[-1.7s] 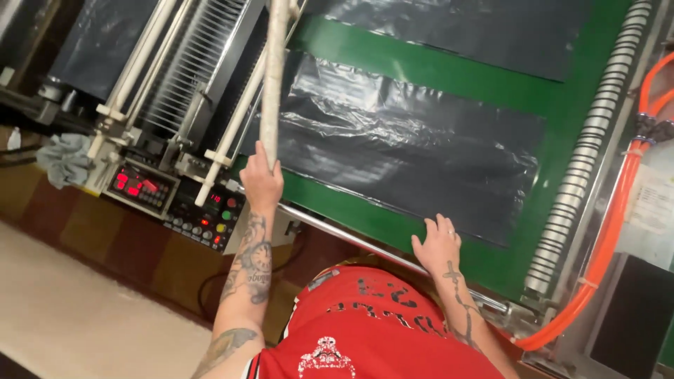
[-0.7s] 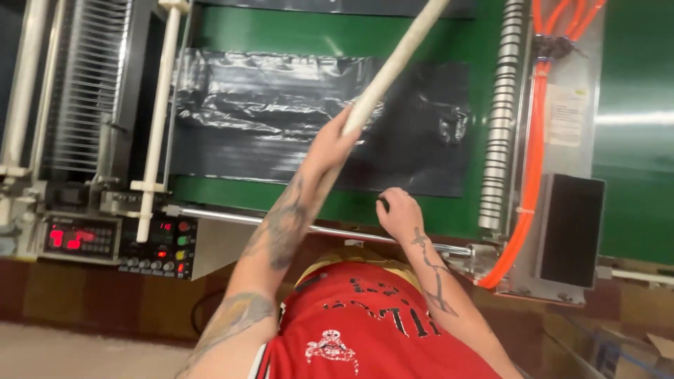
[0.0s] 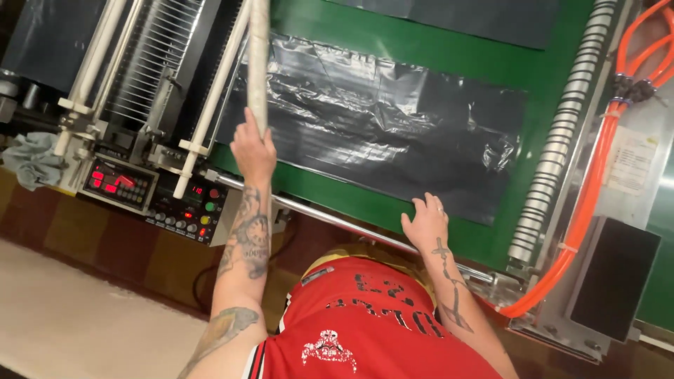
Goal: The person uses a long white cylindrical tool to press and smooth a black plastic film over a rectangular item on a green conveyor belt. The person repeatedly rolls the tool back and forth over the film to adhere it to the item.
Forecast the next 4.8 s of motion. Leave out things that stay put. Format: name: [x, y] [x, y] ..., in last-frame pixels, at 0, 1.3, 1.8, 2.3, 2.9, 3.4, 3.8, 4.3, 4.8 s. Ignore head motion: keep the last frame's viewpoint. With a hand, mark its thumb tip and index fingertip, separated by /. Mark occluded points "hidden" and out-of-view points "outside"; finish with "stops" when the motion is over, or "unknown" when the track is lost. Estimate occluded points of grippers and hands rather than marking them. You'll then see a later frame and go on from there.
long white cylindrical rod: [258, 63] [303, 95] [229, 72] [466, 74] [219, 128] [240, 115] [313, 74] [407, 95] [239, 109]
left hand: [270, 133]/[248, 110] [284, 181]/[272, 158] [247, 123]/[223, 101] [434, 120]/[439, 106] [221, 127]/[201, 98] [258, 163]/[236, 148] [324, 79]/[306, 61] [414, 97]/[416, 84] [257, 157]/[233, 140]

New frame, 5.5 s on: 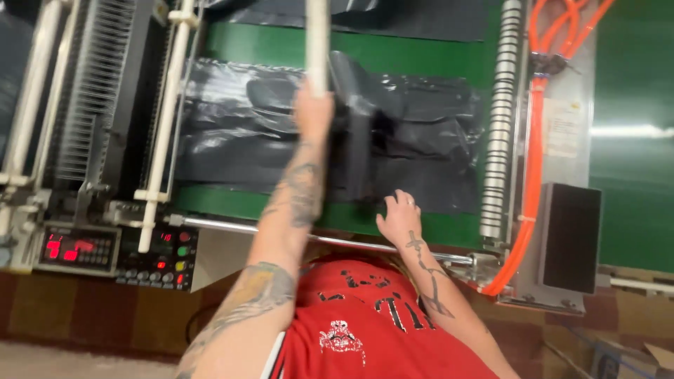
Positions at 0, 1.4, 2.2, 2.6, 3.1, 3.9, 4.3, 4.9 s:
long white cylindrical rod: [318, 58] [185, 80] [375, 90] [246, 115] [188, 79] [359, 112] [226, 123] [238, 67]
left hand: [328, 95]/[305, 79] [207, 125]/[180, 104] [377, 97]/[372, 84] [253, 200]/[234, 181] [213, 130]/[188, 109] [345, 145]/[341, 121] [243, 189]/[221, 171] [249, 110]/[234, 95]
right hand: [380, 218]/[388, 200] [369, 219]/[383, 197] [382, 207]/[385, 204] [381, 211]/[395, 187] [382, 219]/[394, 197] [381, 212]/[386, 204] stops

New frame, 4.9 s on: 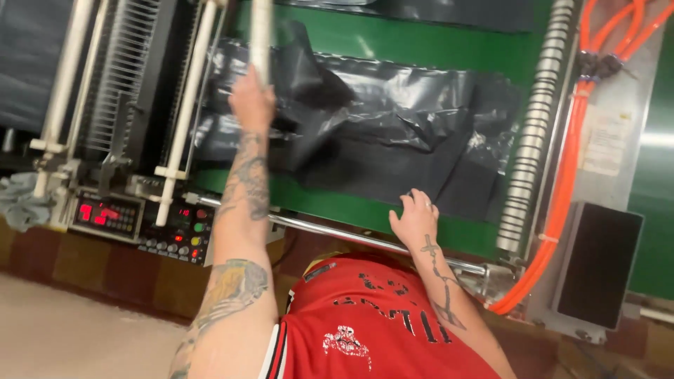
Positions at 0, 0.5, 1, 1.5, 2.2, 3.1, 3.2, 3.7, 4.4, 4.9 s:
long white cylindrical rod: [261, 44] [432, 72] [292, 103] [205, 78] [259, 111] [232, 116] [233, 114] [191, 92] [453, 67] [255, 113]
left hand: [270, 90]/[255, 73] [433, 81]/[424, 65] [279, 184]/[266, 159] [223, 113]/[198, 91] [265, 189]/[250, 171] [260, 190]/[236, 177] [258, 190]/[236, 176] [216, 131]/[189, 114] [446, 77]/[441, 61] [255, 192]/[240, 173]
right hand: [393, 212]/[403, 199] [399, 220]/[403, 217] [388, 207]/[402, 191] [389, 210]/[398, 194] [379, 230]/[399, 246] [375, 231]/[391, 247] [376, 231]/[390, 247] [377, 226]/[388, 208] [386, 222]/[393, 233] [371, 225]/[385, 226]

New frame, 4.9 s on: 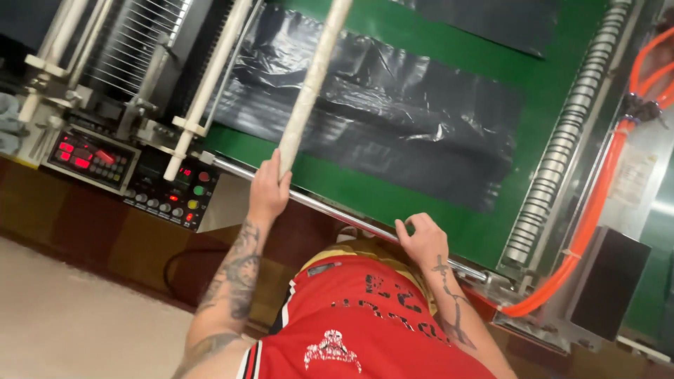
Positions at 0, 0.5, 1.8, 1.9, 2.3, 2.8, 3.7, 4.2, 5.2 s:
long white cylindrical rod: [310, 89] [292, 84] [490, 68] [450, 52] [285, 68] [262, 24] [405, 94] [270, 51] [454, 90]
left hand: [290, 170]/[280, 147] [285, 164]/[270, 144] [478, 79]/[471, 66] [438, 69]/[431, 55] [280, 143]/[264, 118] [264, 80]/[251, 51] [366, 147]/[365, 120] [272, 119]/[256, 95] [451, 94]/[452, 81]
right hand: [396, 223]/[407, 227] [388, 207]/[407, 185] [389, 209]/[395, 208] [387, 208]/[396, 212] [392, 208]/[405, 189] [395, 209]/[403, 197] [401, 202]/[414, 190] [399, 208]/[410, 193] [397, 206]/[402, 209]

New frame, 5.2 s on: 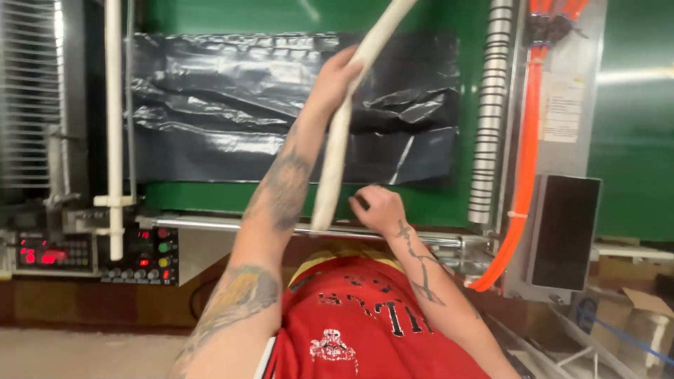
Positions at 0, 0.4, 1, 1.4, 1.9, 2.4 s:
long white cylindrical rod: [363, 58] [207, 106] [126, 61] [398, 42] [232, 82] [121, 115]
left hand: [360, 65]/[359, 48] [229, 198]/[207, 180] [164, 108]/[133, 89] [392, 64]/[389, 43] [240, 126]/[224, 103] [168, 181]/[140, 171]
right hand: [351, 199]/[357, 199] [356, 197]/[365, 176] [357, 198]/[363, 182] [354, 205]/[356, 206] [349, 197]/[356, 179] [356, 198]/[364, 176]

